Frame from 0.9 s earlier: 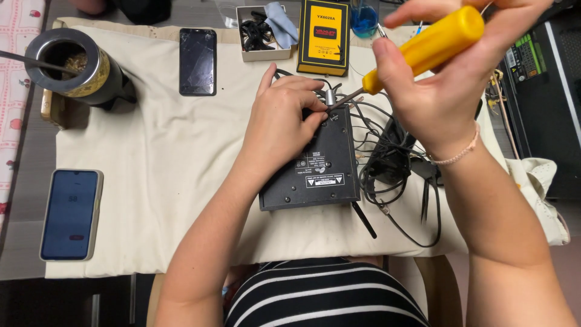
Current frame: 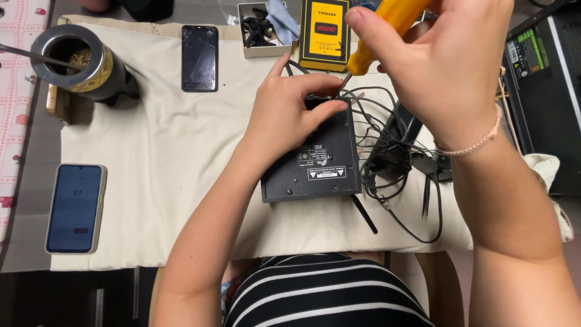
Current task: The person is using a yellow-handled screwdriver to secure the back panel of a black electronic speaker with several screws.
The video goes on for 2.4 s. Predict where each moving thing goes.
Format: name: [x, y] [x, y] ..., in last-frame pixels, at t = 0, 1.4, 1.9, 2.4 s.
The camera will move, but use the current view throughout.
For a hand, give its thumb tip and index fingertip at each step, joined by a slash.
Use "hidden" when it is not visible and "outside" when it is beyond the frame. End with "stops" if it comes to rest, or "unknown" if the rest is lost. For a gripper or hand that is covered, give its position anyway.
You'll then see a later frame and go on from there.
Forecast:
yellow-handled screwdriver: [377, 38] [371, 44] [384, 55] [399, 58]
left hand: [343, 100]/[343, 87] [342, 94]/[350, 86] [332, 89]/[345, 66] [326, 134]/[295, 74]
right hand: [353, 9]/[398, 20] [384, 47]/[386, 18] [390, 47]/[429, 38] [411, 69]/[395, 49]

